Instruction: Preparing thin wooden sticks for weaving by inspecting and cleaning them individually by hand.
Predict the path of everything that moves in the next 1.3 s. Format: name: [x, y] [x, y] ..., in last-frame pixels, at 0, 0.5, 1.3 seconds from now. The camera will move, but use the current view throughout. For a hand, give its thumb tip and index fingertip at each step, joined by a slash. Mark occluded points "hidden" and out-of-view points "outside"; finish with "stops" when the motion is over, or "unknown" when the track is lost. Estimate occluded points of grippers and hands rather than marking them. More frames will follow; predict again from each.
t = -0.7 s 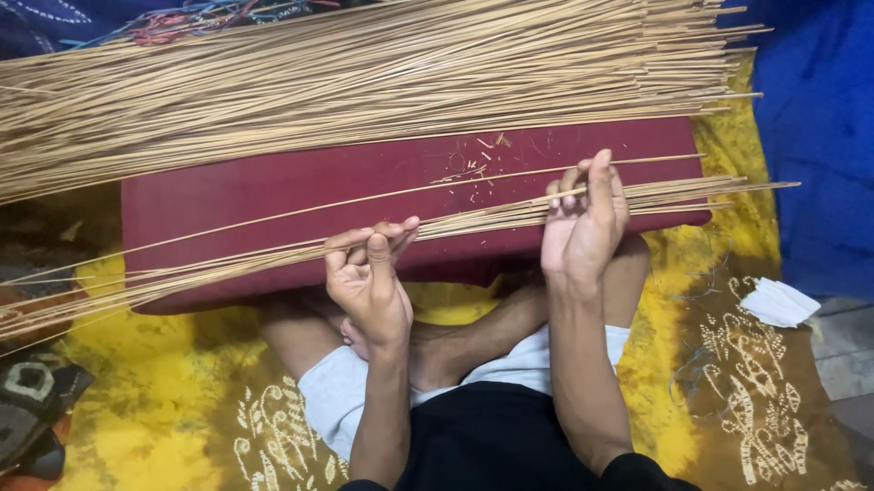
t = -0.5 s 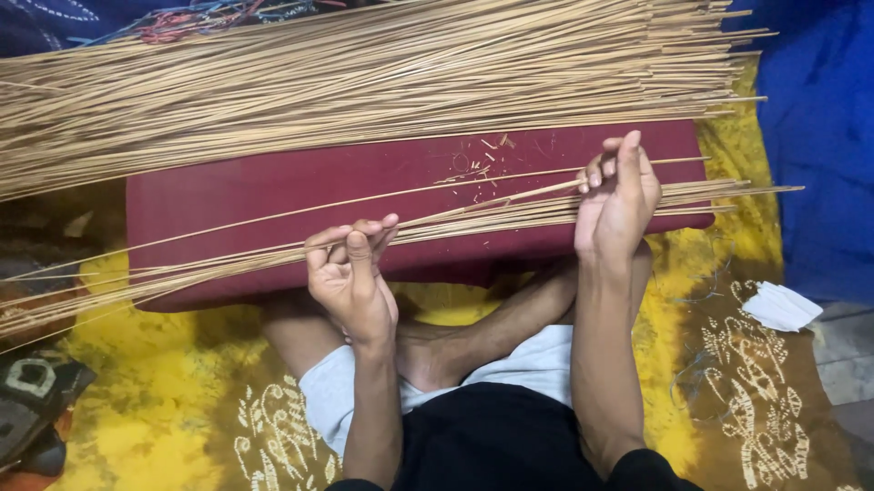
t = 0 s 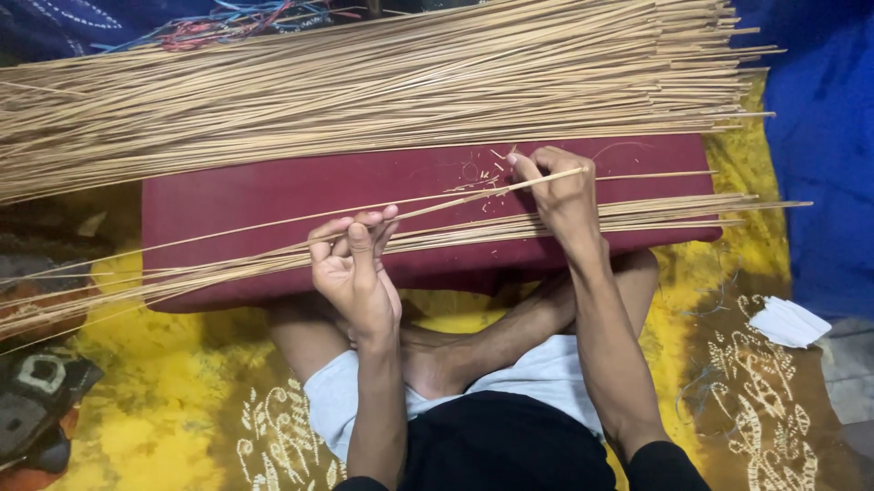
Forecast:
left hand: [352, 224]/[346, 222] [370, 221]/[364, 221] [330, 229]/[325, 225]
right hand: [513, 157]/[526, 188] [521, 189]/[507, 201] [540, 148]/[538, 169]

